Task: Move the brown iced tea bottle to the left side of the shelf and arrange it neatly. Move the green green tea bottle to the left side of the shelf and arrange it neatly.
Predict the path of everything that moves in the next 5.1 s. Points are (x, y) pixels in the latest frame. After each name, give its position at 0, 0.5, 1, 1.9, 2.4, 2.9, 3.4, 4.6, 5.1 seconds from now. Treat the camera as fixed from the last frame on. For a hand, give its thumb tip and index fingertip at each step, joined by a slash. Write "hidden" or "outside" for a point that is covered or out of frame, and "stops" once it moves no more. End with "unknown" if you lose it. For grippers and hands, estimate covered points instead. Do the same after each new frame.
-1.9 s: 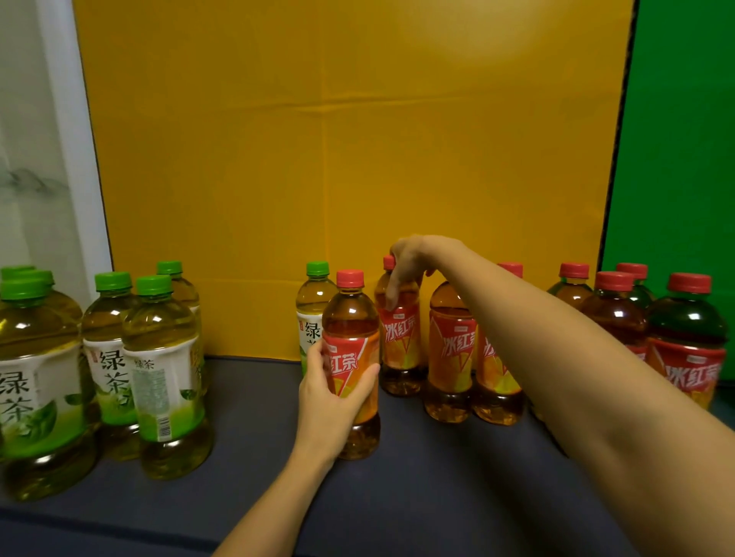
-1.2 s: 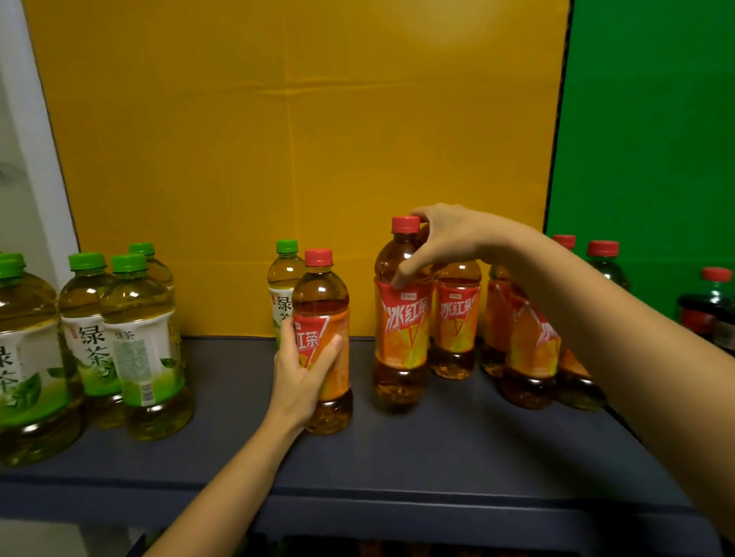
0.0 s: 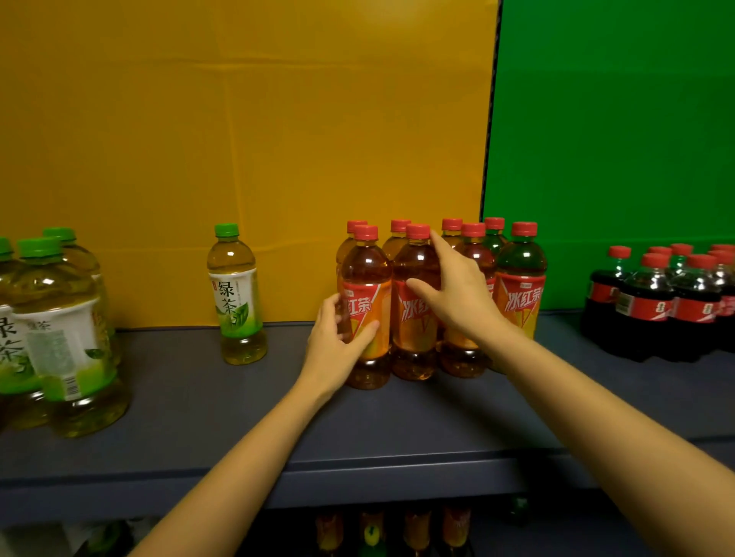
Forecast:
green tea bottle: (235, 294) (235, 294) (235, 294) (229, 294) (255, 298) (237, 296) (221, 294) outside outside
green tea bottle: (62, 338) (62, 338) (62, 338) (73, 333) (170, 315) (216, 300) (210, 297) (201, 301) (201, 301)
green tea bottle: (9, 339) (9, 339) (9, 339) (9, 339) (9, 339) (9, 339) (9, 339) (74, 326) (253, 305)
left hand: (380, 319)/(346, 290) (386, 315)/(345, 294) (252, 330)/(237, 316) (125, 372)/(54, 331) (200, 344)/(162, 313) (239, 331)/(215, 308) (225, 331)/(190, 294) outside (19, 386)/outside
right hand: (406, 275)/(427, 223) (406, 321)/(433, 265) (344, 334)/(335, 304) (217, 326)/(259, 289) (253, 334)/(297, 297) (251, 326)/(289, 293) (256, 327)/(291, 296) (30, 364)/(95, 324) (220, 337)/(257, 306)

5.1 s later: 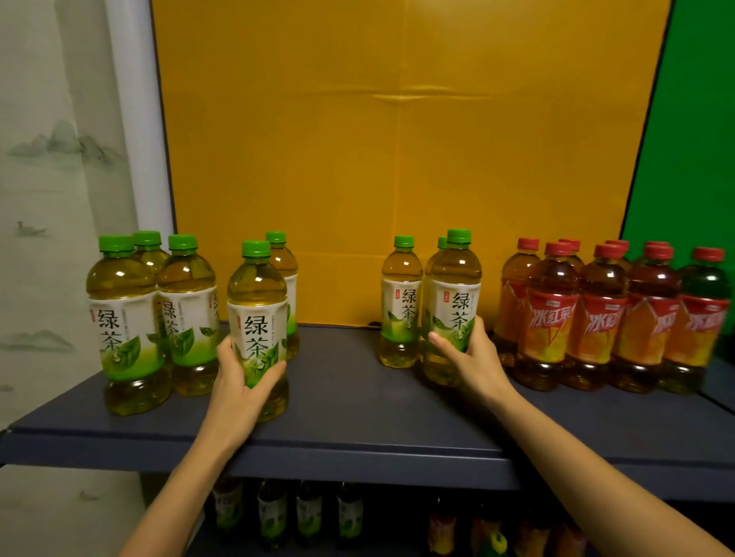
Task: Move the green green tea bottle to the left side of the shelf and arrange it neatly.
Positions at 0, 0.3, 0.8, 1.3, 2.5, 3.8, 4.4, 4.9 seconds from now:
green tea bottle: (258, 330) (292, 328) (406, 312) stops
green tea bottle: (284, 293) (284, 293) (284, 293) (284, 293) (273, 294) (350, 298) (349, 297) (347, 255)
green tea bottle: (188, 316) (188, 316) (188, 316) (188, 316) (187, 311) (295, 300) (311, 296) (299, 296)
left hand: (283, 361)/(253, 329) (318, 360)/(289, 325) (427, 340)/(394, 310) (431, 344)/(395, 315) (222, 366)/(154, 328) (307, 331)/(289, 312) (323, 329)/(298, 309) (117, 361)/(126, 356)
right hand: (428, 334)/(448, 310) (435, 343)/(458, 315) (438, 343)/(468, 316) (446, 335)/(454, 318) (252, 316)/(295, 286) (332, 326)/(367, 304) (329, 329)/(366, 305) (187, 341)/(211, 313)

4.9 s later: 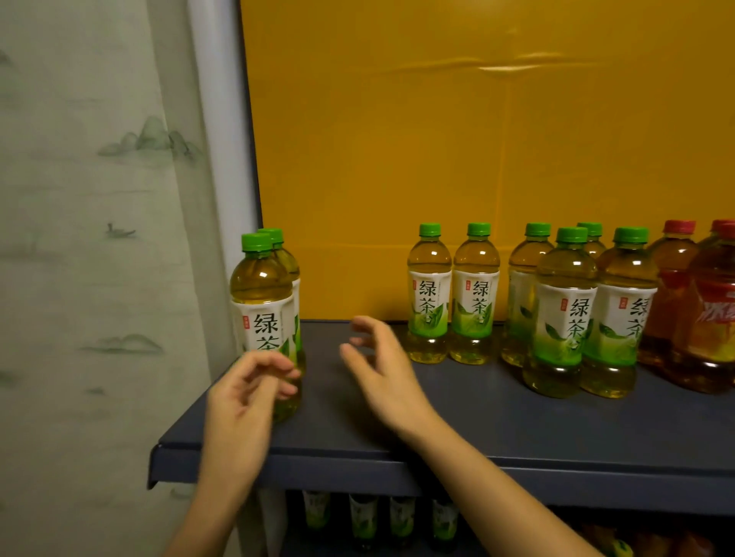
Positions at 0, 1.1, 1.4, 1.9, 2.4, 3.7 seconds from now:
green tea bottle: (264, 325) (488, 309) (484, 308) stops
green tea bottle: (288, 293) (278, 306) (296, 310) (424, 301) (431, 306) (431, 308)
left hand: (274, 372)/(293, 367) (307, 342)/(268, 319) (326, 343)/(292, 320) (452, 336)/(412, 319) (458, 339)/(418, 324) (481, 358)/(429, 307)
right hand: (337, 348)/(349, 316) (457, 340)/(493, 321) (454, 344)/(498, 315) (462, 341)/(509, 314) (465, 339)/(509, 312) (581, 339)/(591, 302)

